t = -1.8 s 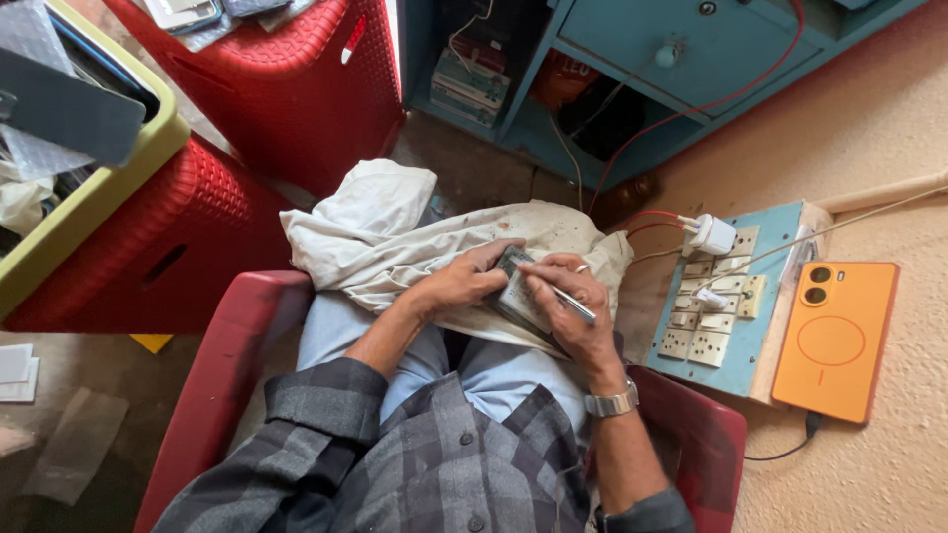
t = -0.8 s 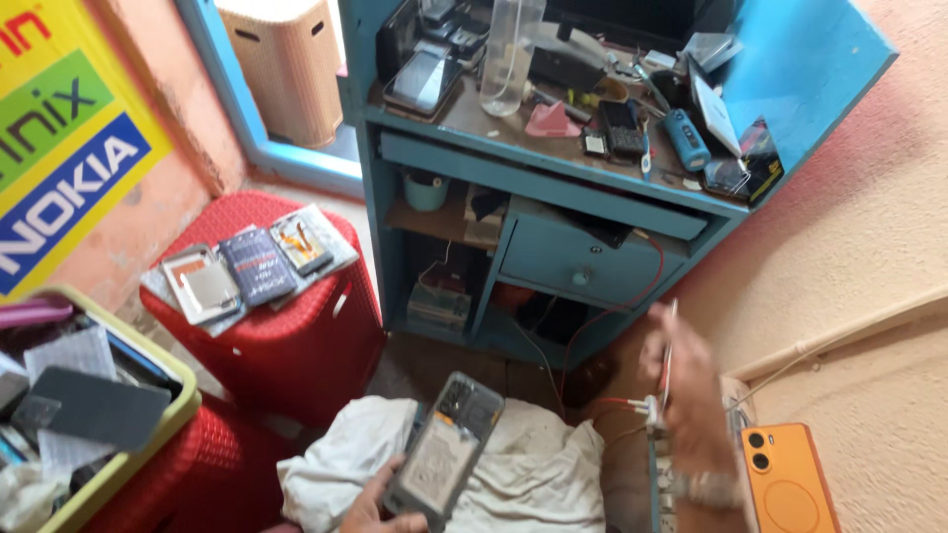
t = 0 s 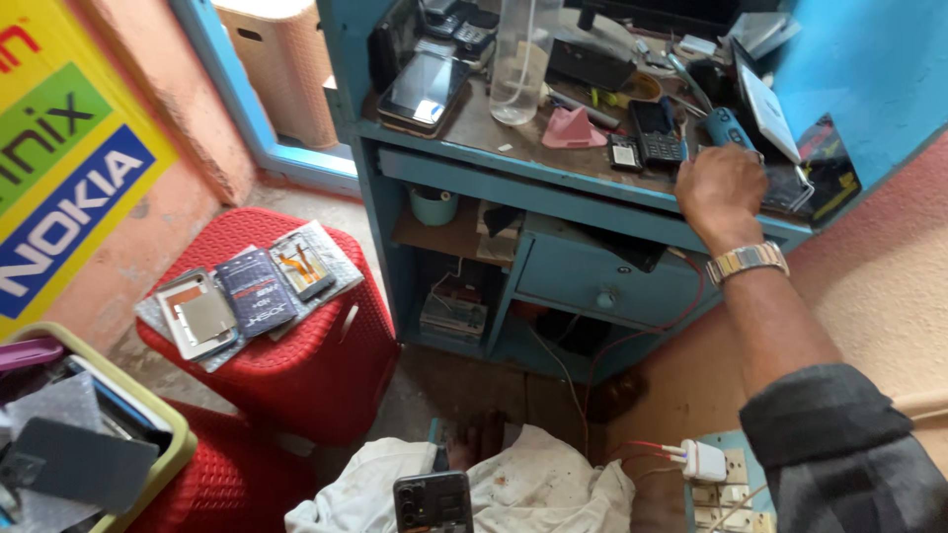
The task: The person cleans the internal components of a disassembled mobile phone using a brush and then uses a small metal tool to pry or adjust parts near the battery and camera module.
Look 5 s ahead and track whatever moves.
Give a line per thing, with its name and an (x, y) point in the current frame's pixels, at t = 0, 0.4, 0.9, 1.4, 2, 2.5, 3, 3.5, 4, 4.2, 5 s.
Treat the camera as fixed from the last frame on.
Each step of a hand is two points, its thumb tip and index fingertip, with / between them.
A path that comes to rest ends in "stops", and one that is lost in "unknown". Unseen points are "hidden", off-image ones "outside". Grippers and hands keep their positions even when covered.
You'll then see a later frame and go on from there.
opened phone with exposed battery: (434, 506) (432, 513) outside outside outside outside outside (367, 517) outside outside outside
blue and white toothbrush: (690, 83) (714, 97) (635, 452) outside outside outside outside outside outside outside outside
thin metal pry tool: (684, 148) (707, 190) (707, 190) (707, 190) (707, 190) (707, 190) (707, 190) (707, 190) (707, 190) (707, 190) hidden
left hand: (440, 532)/(445, 488) outside/(450, 492) outside/(465, 531) outside outside outside/(455, 529) outside/(381, 463) (286, 507)/(376, 433) outside/(422, 477) outside/(440, 499) outside
right hand: (683, 161)/(711, 167) (717, 136)/(746, 140) (628, 508)/(610, 486) outside outside outside outside outside outside outside outside

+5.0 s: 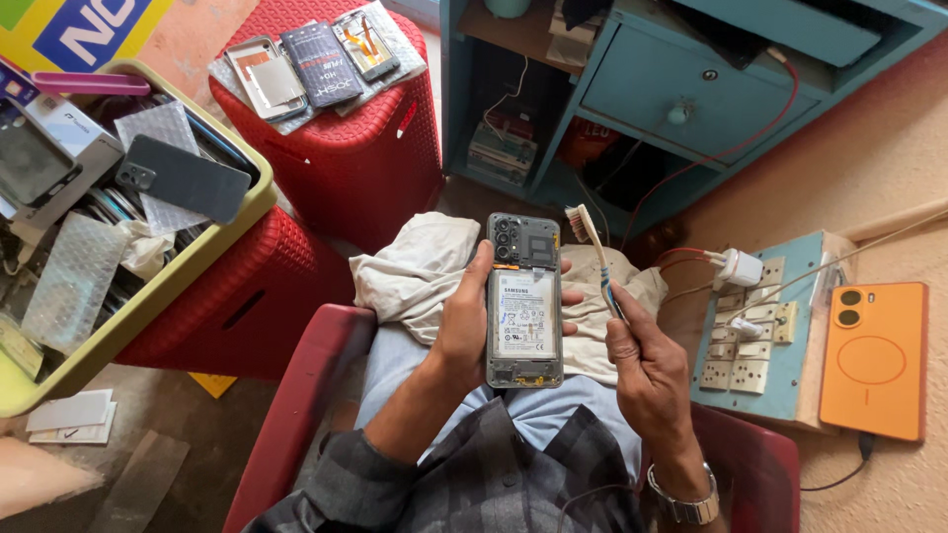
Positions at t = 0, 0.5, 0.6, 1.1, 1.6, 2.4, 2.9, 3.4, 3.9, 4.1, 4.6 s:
opened phone with exposed battery: (524, 301) (521, 312) (521, 313) (509, 315) (504, 316) (497, 327) (496, 327) (494, 328) (495, 321) (495, 315) (494, 308)
blue and white toothbrush: (601, 266) (593, 243) (549, 276) (558, 265) (589, 240) (581, 293) (592, 245) (563, 274) (516, 283) (543, 263) (562, 251)
left hand: (479, 244)/(553, 246) (488, 252)/(554, 273) (486, 255)/(551, 276) (477, 254)/(545, 279) (474, 260)/(538, 278) (470, 270)/(532, 286) (472, 273)/(533, 290) (469, 272)/(531, 293) (462, 269)/(523, 282) (463, 263)/(528, 282) (458, 259)/(526, 267)
right hand: (610, 326)/(612, 284) (611, 298)/(601, 262) (591, 306)/(583, 268) (597, 298)/(589, 266) (603, 293)/(593, 266) (603, 337)/(594, 302) (606, 289)/(603, 262) (582, 306)/(576, 273) (562, 318)/(553, 291) (565, 317)/(557, 283) (577, 309)/(577, 269)

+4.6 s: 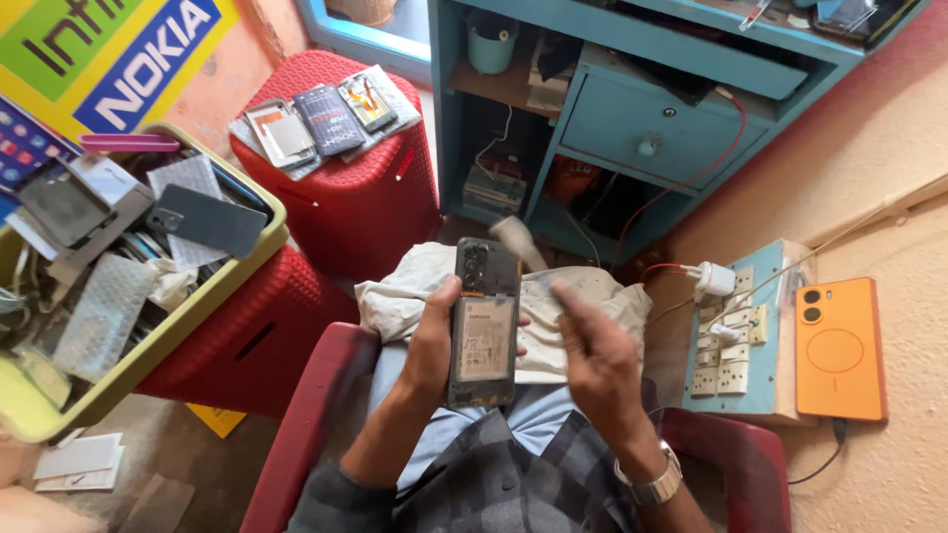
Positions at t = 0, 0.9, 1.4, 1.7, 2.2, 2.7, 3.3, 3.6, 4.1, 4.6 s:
opened phone with exposed battery: (483, 323) (438, 255) (418, 239) (438, 251) (436, 256) (430, 264) (450, 285) (480, 301) (473, 315) (479, 318)
blue and white toothbrush: (539, 269) (476, 302) (544, 287) (501, 274) (507, 289) (471, 345) (530, 317) (535, 312) (540, 329) (544, 330)
left hand: (449, 279)/(509, 286) (380, 219)/(457, 196) (348, 210)/(416, 174) (375, 216)/(461, 195) (374, 230)/(452, 201) (374, 233)/(443, 214) (426, 243)/(453, 240) (457, 266)/(474, 245) (420, 266)/(501, 248) (428, 266)/(507, 253)
right hand: (556, 320)/(553, 285) (507, 353)/(494, 316) (554, 340)/(549, 307) (521, 315)/(515, 276) (529, 336)/(524, 299) (497, 379)/(484, 343) (543, 358)/(536, 332) (542, 360)/(530, 343) (526, 376)/(517, 368) (528, 380)/(519, 377)

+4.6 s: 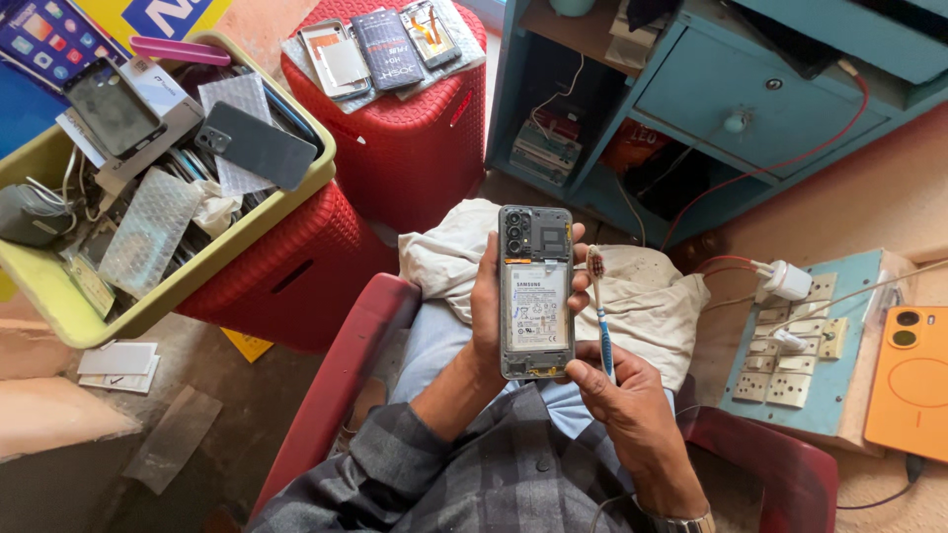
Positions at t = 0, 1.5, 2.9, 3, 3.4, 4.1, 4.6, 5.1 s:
opened phone with exposed battery: (535, 292) (579, 308) stops
blue and white toothbrush: (601, 314) (676, 293) (658, 289) (658, 288) (661, 290) (658, 289) (656, 291) (667, 273)
left hand: (489, 228)/(579, 225) (511, 255)/(548, 250) (510, 265)/(537, 250) (509, 264)/(538, 249) (512, 267)/(538, 244) (511, 267)/(537, 241) (512, 271)/(537, 242) (520, 266)/(537, 262)
right hand: (577, 364)/(565, 358) (660, 339)/(636, 336) (649, 341)/(629, 328) (650, 341)/(629, 329) (653, 339)/(630, 329) (651, 337)/(630, 329) (649, 339)/(628, 333) (664, 315)/(645, 312)

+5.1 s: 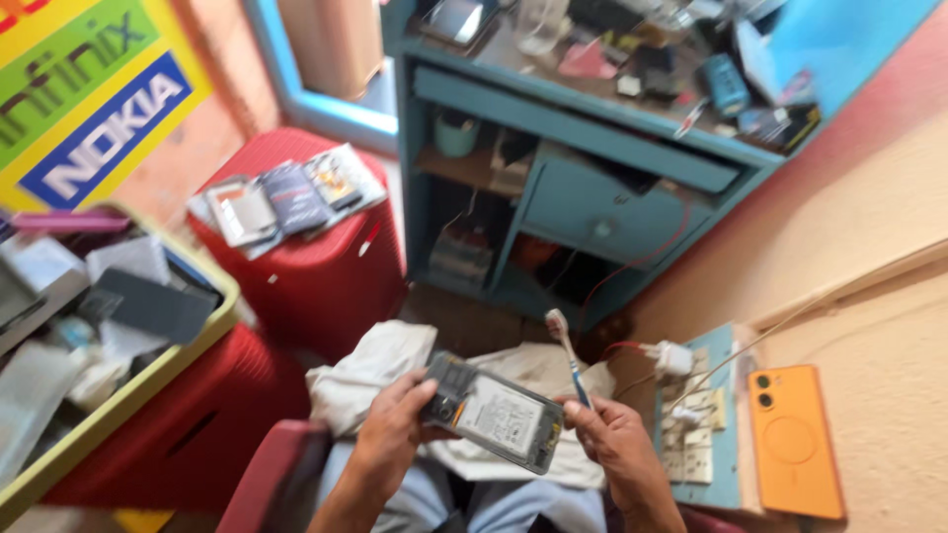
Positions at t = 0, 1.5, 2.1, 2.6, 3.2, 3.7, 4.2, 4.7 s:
opened phone with exposed battery: (493, 413) hidden (533, 367) stops
thin metal pry tool: (690, 118) (729, 133) (598, 390) (557, 425) (551, 430) (545, 429) stops
right hand: (576, 407)/(560, 405) (724, 127)/(727, 128) (569, 393)/(572, 389) (552, 421)/(549, 405) (545, 426)/(544, 410) (539, 427)/(539, 412) stops

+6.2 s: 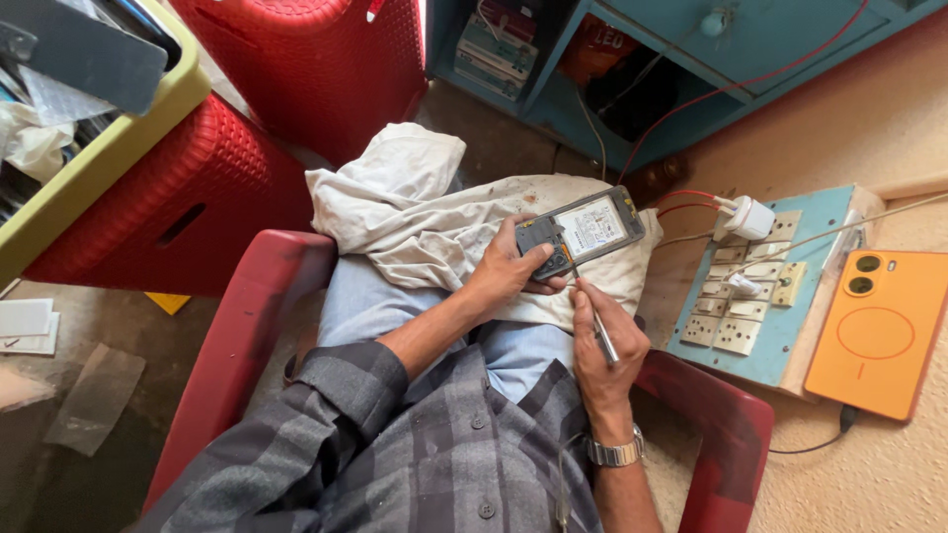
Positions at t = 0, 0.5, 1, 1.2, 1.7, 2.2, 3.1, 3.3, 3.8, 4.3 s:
right hand: (580, 294)/(583, 278) (577, 297)/(579, 281) (580, 299)/(582, 283) (580, 301)/(583, 285) (575, 301)/(576, 284) stops

